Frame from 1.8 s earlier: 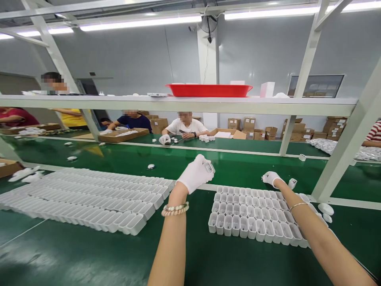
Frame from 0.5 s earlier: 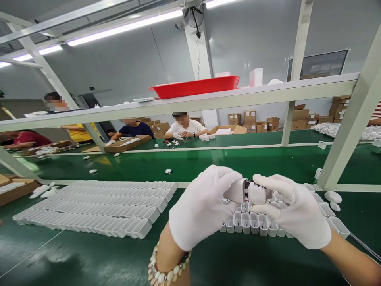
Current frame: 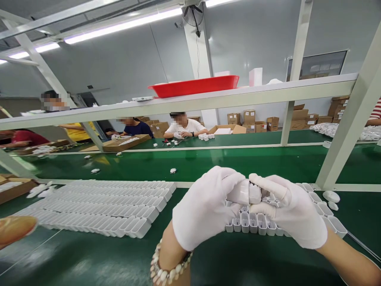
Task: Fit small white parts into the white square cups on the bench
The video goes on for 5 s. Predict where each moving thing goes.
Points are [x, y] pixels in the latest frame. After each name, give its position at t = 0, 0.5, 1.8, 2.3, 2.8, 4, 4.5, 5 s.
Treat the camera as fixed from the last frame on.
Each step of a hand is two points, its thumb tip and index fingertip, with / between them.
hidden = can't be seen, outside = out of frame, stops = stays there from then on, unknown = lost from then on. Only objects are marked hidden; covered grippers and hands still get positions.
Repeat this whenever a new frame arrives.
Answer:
white square plastic cup: [239, 191] [256, 184] [254, 169] [248, 177] [243, 184] stops
white square plastic cup: hidden hidden hidden hidden hidden [167, 179] [207, 184] [241, 189]
small white part with circuit board: [173, 170] [173, 170] [173, 170] [173, 170] [173, 170] [165, 175] [218, 171] [260, 188]
left hand: [237, 193]/[246, 182] [256, 187]/[258, 180] [214, 185]/[210, 184] unknown
right hand: [252, 204]/[248, 176] [252, 197]/[253, 157] [263, 166]/[262, 162] unknown

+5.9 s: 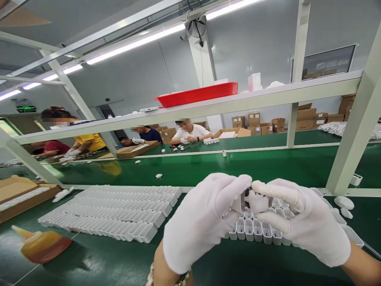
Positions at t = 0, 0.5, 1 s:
white square plastic cup: [239, 203] [241, 205] [247, 201]
left hand: [231, 198]/[252, 180] [237, 200]/[256, 188] [253, 201]/[258, 176]
right hand: [261, 205]/[251, 187] [259, 204]/[247, 192] [249, 209]/[247, 180]

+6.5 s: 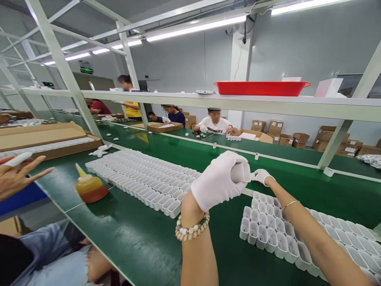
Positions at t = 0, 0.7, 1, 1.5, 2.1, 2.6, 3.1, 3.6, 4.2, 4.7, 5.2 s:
white square plastic cup: [240, 172] [340, 219] [351, 221] [351, 220] [367, 228] [368, 229] [350, 225] [317, 200] [285, 182] [309, 197] [309, 197]
small white part with circuit board: [253, 176] outside outside outside outside hidden hidden hidden hidden hidden hidden
left hand: [247, 169]/[245, 160] [297, 209]/[356, 206] [301, 214]/[348, 200] [299, 214]/[345, 199] [320, 219]/[363, 209] [332, 217]/[377, 202] [328, 223]/[353, 209] [293, 218]/[283, 173] [267, 217]/[263, 192] [249, 204]/[239, 186] [257, 189]/[249, 188]
right hand: [248, 171]/[249, 173] [338, 232]/[333, 207] [347, 230]/[344, 212] [349, 232]/[354, 216] [354, 248]/[344, 198] [346, 219]/[333, 190] [322, 222]/[314, 222] [309, 185]/[297, 194] [278, 181]/[279, 181] [273, 248]/[277, 249] outside

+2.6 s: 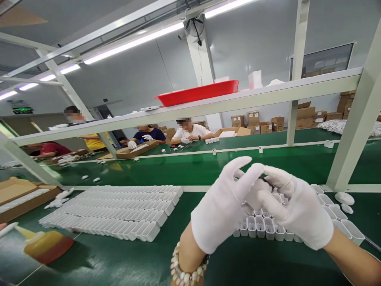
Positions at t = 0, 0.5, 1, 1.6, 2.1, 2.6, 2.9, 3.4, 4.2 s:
white square plastic cup: [255, 195] [250, 196] [247, 181] [251, 169] [263, 177] stops
left hand: [248, 192]/[265, 171] [250, 198]/[258, 181] [240, 201]/[231, 165] [211, 209]/[213, 187] [196, 203]/[196, 188] [220, 185]/[216, 185] [229, 197]/[228, 193] [225, 201]/[226, 200] [225, 200]/[225, 198]
right hand: [257, 190]/[247, 170] [245, 199]/[243, 200] [245, 169]/[241, 179] [246, 170]/[249, 169] [238, 232]/[245, 231] outside outside/[229, 278] [231, 251]/[226, 234] [231, 248]/[228, 232]

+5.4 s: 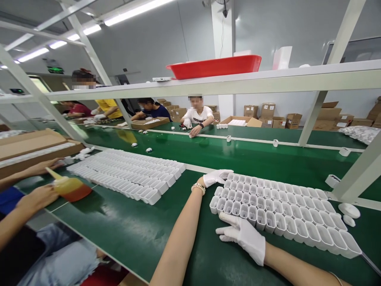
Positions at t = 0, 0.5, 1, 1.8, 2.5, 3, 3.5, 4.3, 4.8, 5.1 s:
right hand: [221, 232]/[219, 214] [222, 229]/[219, 215] [222, 230]/[218, 216] [222, 228]/[220, 214] [221, 231]/[220, 214] [222, 231]/[219, 217] [223, 231]/[219, 217] [224, 235]/[219, 219] [223, 234]/[218, 218] [234, 239]/[225, 228]

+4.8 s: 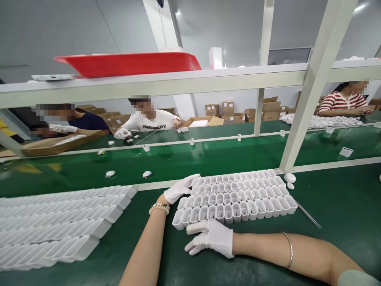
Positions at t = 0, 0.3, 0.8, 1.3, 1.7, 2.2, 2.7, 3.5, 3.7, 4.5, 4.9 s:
white square plastic cup: [183, 203] [183, 203] [183, 203] [183, 203] [183, 203] [183, 203] [183, 203] [178, 204] [179, 203] [171, 193] [186, 209]
small white part with circuit board: [147, 174] [147, 174] [147, 174] [147, 174] [147, 174] [147, 174] [147, 174] [147, 174] [147, 174] [170, 181] [163, 205]
left hand: [190, 189]/[194, 185] [196, 183]/[200, 177] [183, 191]/[191, 185] [181, 186]/[191, 189] [187, 191]/[189, 193] [185, 192]/[189, 193] [176, 198]/[179, 194] [180, 206]/[183, 204] [179, 206]/[182, 204] [174, 197]/[172, 185] [191, 210]/[190, 198]
right hand: [186, 248]/[184, 232] [196, 248]/[188, 240] [288, 173]/[283, 169] [286, 180]/[286, 178] [287, 179]/[286, 178] unknown

